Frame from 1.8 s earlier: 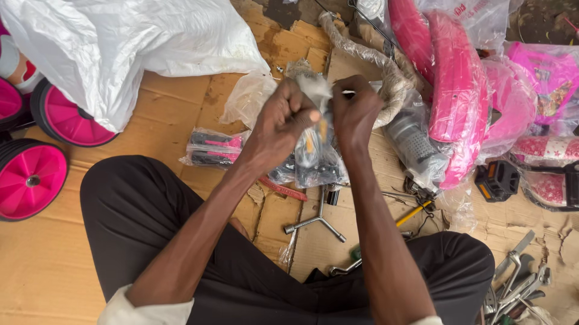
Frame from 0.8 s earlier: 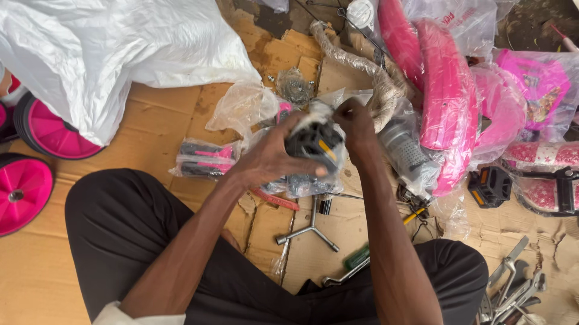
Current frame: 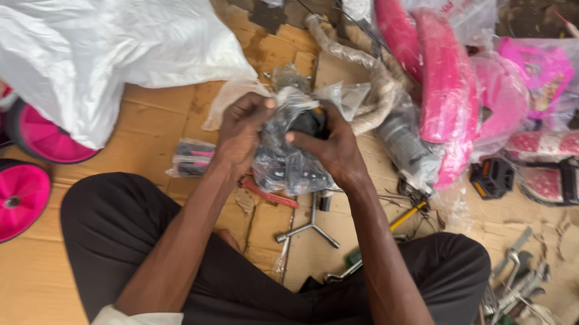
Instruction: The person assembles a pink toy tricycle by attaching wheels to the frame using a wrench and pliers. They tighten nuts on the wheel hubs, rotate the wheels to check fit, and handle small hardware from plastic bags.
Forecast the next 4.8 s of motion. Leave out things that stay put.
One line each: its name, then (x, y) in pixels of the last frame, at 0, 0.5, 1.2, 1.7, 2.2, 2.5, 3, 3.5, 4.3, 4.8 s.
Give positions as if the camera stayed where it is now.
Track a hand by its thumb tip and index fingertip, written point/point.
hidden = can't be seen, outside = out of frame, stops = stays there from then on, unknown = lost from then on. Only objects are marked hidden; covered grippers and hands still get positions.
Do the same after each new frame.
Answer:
black pedal with orange reflectors: (303, 125) (538, 157) (517, 184) (503, 203) stops
clear plastic pedal bag: (285, 116) (245, 97) (204, 62) (211, 84) (273, 59) (163, 80) hidden hidden hidden hidden
empty translucent plastic bag: (226, 101) (226, 101) (226, 101) (231, 95) (236, 90) (153, 116) hidden hidden hidden hidden
large white sack: (109, 54) (109, 54) (109, 54) (109, 54) (114, 28) outside (156, 50) (135, 37) (96, 27) (102, 52)
left hand: (271, 101)/(270, 104) (196, 73)/(202, 86) (158, 72)/(150, 69) (194, 80)/(193, 79) (65, 49)/(2, 32) (86, 51)/(83, 6) (104, 42)/(91, 2) (63, 18)/(44, 9) (89, 71)/(49, 34) (261, 79)/(264, 79)
right hand: (288, 131)/(308, 101) (515, 154)/(525, 152) (495, 156)/(523, 148) (223, 118)/(206, 75) (267, 68)/(276, 42) (221, 104)/(206, 69) (145, 84)/(146, 64) (298, 26)/(295, 21) (291, 76)/(300, 66) (304, 72)/(310, 67)

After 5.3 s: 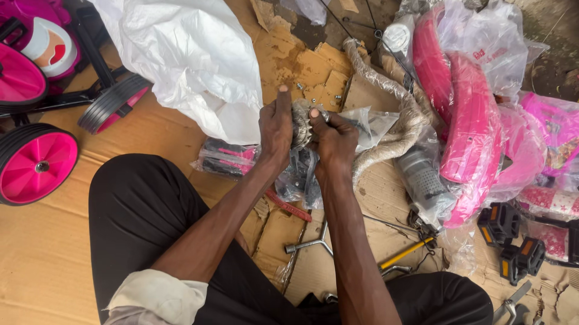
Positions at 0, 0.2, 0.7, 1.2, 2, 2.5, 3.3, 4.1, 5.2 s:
metal freewheel sprocket: (301, 129) (305, 124) (309, 131) (400, 149) (481, 264) (487, 261) stops
small clear plastic wrapper: (301, 119) (305, 116) (314, 116) (307, 113) (296, 114) hidden hidden hidden (255, 101)
metal freewheel sprocket: (297, 124) (297, 124) (297, 124) (297, 124) (297, 124) (297, 124) (292, 120) (306, 90) (300, 117)
small clear plastic wrapper: (295, 123) (295, 123) (295, 123) (295, 123) (295, 123) (295, 123) (290, 119) (302, 90) (301, 111)
left hand: (283, 87)/(288, 118) (291, 84)/(291, 115) (305, 104)/(304, 109) (291, 95)/(291, 107) (275, 88)/(274, 102) (261, 100)/(257, 101) (252, 125)/(253, 118) (257, 120)/(258, 121) (286, 73)/(290, 104)
right hand: (313, 114)/(311, 115) (313, 112)/(312, 109) (312, 124)/(310, 135) (399, 162)/(395, 149) (474, 267)/(478, 260) (365, 141)/(365, 130) (303, 113)/(302, 103) (309, 99)/(314, 86) (308, 96)/(303, 100)

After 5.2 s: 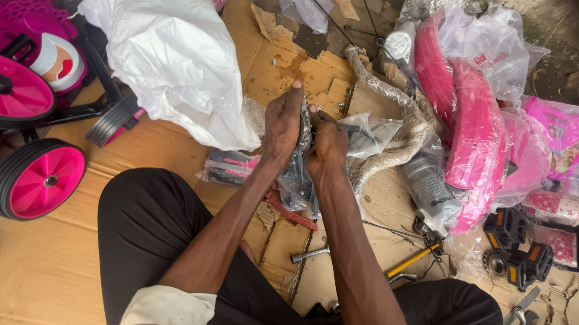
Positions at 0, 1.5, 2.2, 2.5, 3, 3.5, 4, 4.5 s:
large white sack: (176, 68) (176, 68) (176, 68) (176, 68) (168, 55) (175, 15) (152, 31) (131, 50)
small clear plastic wrapper: (254, 116) (254, 116) (254, 116) (273, 81) (220, 122) hidden hidden hidden
metal freewheel sprocket: (305, 128) hidden (499, 284) stops
small clear plastic wrapper: (305, 122) (218, 47) (214, 70) hidden hidden hidden hidden hidden
left hand: (289, 85)/(294, 114) (191, 15)/(198, 28) (244, 72)/(242, 67) (255, 76)/(254, 68) (163, 109)/(168, 82) (207, 49)/(201, 46) (205, 77)/(213, 45) (195, 94)/(164, 55)
right hand: (311, 106)/(307, 110) (485, 270)/(494, 264) (271, 129)/(273, 98) (271, 99)/(265, 98) (217, 130)/(222, 127) (175, 82)/(175, 72) (193, 84)/(193, 68) (346, 125)/(349, 112)

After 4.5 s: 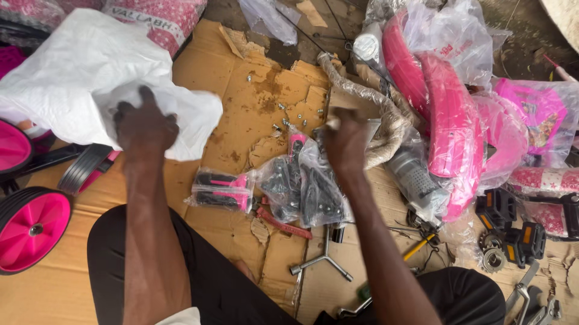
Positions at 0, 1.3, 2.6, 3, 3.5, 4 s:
large white sack: (104, 86) (130, 98) stops
clear bag of black brackets: (327, 137) (301, 137) (297, 146) (295, 139) (289, 132) (284, 147)
left hand: (173, 119)/(138, 86) (289, 135)/(287, 134) (293, 139)/(294, 144) (274, 124)/(275, 128) (271, 119)/(268, 120) (260, 114)/(274, 119)
right hand: (323, 127)/(324, 113) (306, 140)/(311, 131) (319, 126)/(317, 126) (335, 129)/(333, 127) (308, 130)/(302, 126) (301, 141)/(297, 133)

